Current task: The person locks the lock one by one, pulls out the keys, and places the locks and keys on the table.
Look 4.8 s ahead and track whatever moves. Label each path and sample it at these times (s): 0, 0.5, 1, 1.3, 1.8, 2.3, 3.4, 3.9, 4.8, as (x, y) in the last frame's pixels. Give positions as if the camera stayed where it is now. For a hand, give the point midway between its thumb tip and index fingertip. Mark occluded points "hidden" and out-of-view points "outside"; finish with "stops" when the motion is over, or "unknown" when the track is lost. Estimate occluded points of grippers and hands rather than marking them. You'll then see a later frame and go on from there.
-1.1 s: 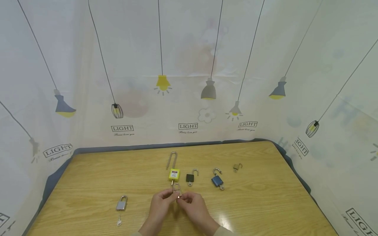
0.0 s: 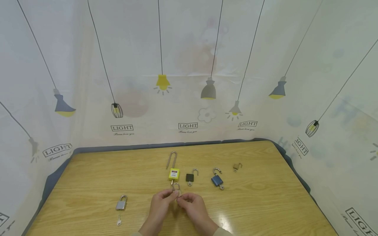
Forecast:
brass padlock: (175, 191) (176, 191) (176, 190) (176, 191) (173, 187) (169, 189) (142, 199) (140, 201) (140, 201)
small metal key: (177, 198) (177, 199) (177, 198) (177, 199) (178, 197) (178, 200) (176, 202) (174, 205) (172, 206)
left hand: (179, 186) (179, 185) (178, 185) (178, 185) (176, 180) (172, 184) (146, 197) (143, 198) (141, 198)
right hand: (179, 195) (178, 196) (179, 195) (178, 195) (179, 196) (178, 198) (177, 200) (176, 203) (173, 204)

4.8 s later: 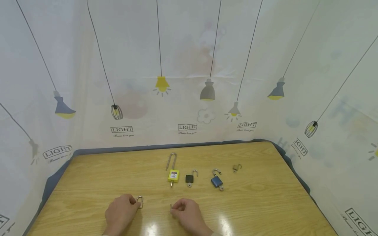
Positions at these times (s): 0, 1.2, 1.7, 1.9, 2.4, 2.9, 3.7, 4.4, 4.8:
small metal key: (171, 207) hidden (137, 213) (136, 214) stops
left hand: (141, 199) (131, 187) (131, 189) (131, 189) (132, 188) (142, 185) (170, 175) (177, 177) (177, 177)
right hand: (172, 206) (144, 213) (144, 212) (143, 212) (143, 212) (160, 206) (200, 190) (208, 186) (207, 187)

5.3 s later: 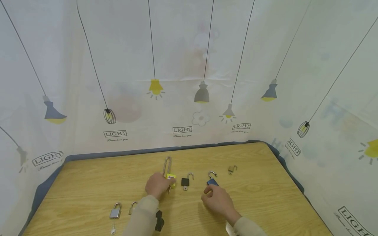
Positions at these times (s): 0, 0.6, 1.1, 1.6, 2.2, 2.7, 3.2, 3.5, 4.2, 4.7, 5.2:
yellow long-shackle padlock: (171, 179) (170, 179) (172, 178) (179, 192) (184, 203) (185, 205) (181, 204) (181, 205) (182, 202) (181, 202) (180, 197)
long silver key: (169, 189) (170, 189) (172, 189) (177, 202) (179, 216) (180, 219) (177, 218) (178, 218) (180, 215) (179, 215) (180, 209)
left hand: (172, 179) (170, 176) (173, 174) (180, 186) (184, 197) (184, 199) (182, 199) (182, 200) (183, 198) (183, 197) (181, 192)
right hand: (203, 191) (201, 192) (199, 186) (197, 171) (193, 165) (193, 167) (192, 168) (191, 169) (188, 172) (188, 172) (190, 179)

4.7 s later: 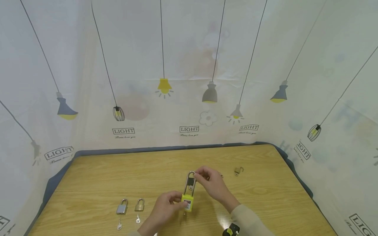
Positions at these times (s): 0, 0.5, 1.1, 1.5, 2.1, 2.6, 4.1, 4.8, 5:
yellow long-shackle padlock: (187, 201) (186, 197) (183, 192) (183, 193) (183, 193) (182, 193) (181, 191) stops
long silver key: (185, 214) (186, 208) (183, 205) stops
left hand: (188, 196) (187, 191) (184, 186) (183, 186) (183, 187) (183, 187) (181, 184) stops
right hand: (194, 172) (196, 179) (184, 201) (183, 200) stops

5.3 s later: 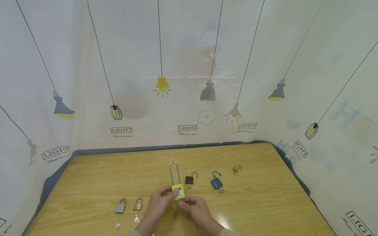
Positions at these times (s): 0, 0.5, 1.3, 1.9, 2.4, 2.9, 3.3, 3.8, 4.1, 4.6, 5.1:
yellow long-shackle padlock: (178, 191) (178, 190) (178, 190) (172, 185) (171, 186) (166, 191) (162, 197) (162, 199) stops
long silver key: (179, 205) (178, 203) (179, 203) (176, 207) (177, 209) (178, 209) (179, 210) (180, 210) (179, 211) (179, 213) (177, 215)
left hand: (179, 184) (178, 184) (178, 184) (172, 178) (171, 180) (166, 186) (163, 192) (163, 194) (162, 195) stops
right hand: (180, 199) (179, 198) (180, 198) (177, 203) (178, 206) (180, 207) (180, 208) (180, 208) (180, 209) (180, 211) (178, 212)

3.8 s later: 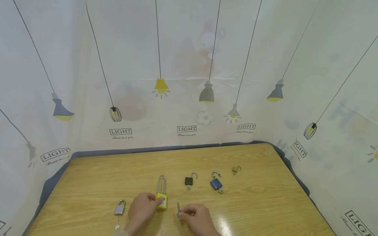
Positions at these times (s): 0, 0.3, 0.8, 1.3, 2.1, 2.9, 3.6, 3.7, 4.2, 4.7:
long silver key: (179, 211) (179, 212) (178, 214) (176, 216) (160, 223) stops
left hand: (162, 195) (161, 196) (160, 197) (159, 197) (144, 185) (147, 186) (147, 186) (147, 185) (159, 183) (181, 181)
right hand: (179, 209) (179, 210) (180, 212) (178, 213) (162, 219) (164, 219) (166, 218) (166, 218) (181, 206) (202, 188)

